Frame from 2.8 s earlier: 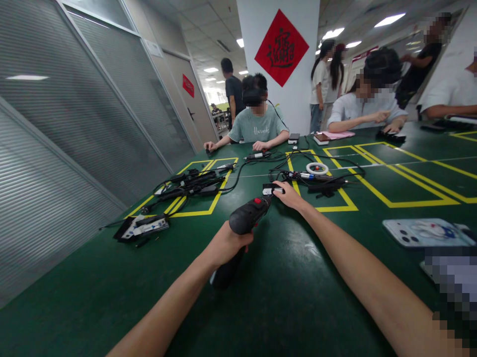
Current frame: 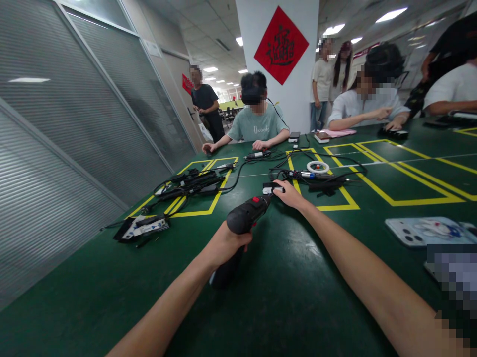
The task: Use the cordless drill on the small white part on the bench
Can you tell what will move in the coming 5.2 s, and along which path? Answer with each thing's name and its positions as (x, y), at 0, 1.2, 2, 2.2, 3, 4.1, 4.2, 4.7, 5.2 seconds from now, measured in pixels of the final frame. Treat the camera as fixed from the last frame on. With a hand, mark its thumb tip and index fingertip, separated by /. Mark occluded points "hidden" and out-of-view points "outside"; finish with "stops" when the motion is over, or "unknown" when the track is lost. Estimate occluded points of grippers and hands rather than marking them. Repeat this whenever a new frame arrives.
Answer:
left hand: (252, 238)/(256, 231) (251, 238)/(256, 228) (251, 238)/(254, 232) (251, 238)/(255, 232) (251, 238)/(255, 231) (251, 238)/(255, 231) (250, 238)/(255, 232) (250, 238)/(254, 232) (251, 237)/(256, 221)

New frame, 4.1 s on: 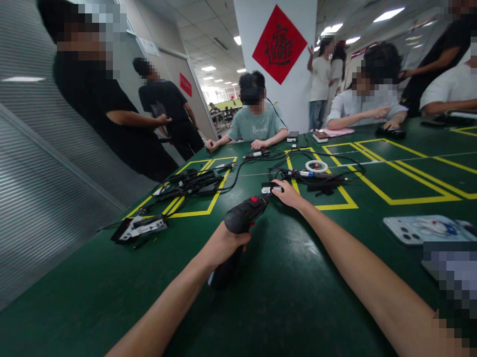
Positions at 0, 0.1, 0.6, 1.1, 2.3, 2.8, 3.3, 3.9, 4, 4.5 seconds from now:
black and red cordless drill: (239, 228) (239, 228) (239, 228) (238, 229) (269, 276) stops
left hand: (250, 238)/(254, 231) (249, 238)/(254, 232) (249, 238)/(253, 232) (249, 237)/(255, 221) (254, 286)/(273, 253) (263, 241)/(270, 220) (274, 197)/(276, 188) (272, 197)/(274, 189) stops
right hand: (274, 190)/(272, 181) (274, 190)/(272, 181) (274, 190)/(272, 181) (274, 191)/(273, 181) (281, 182)/(275, 179) (278, 188)/(274, 182) (278, 188)/(274, 182) (279, 183)/(275, 179) (286, 175)/(281, 173) (275, 186)/(274, 181)

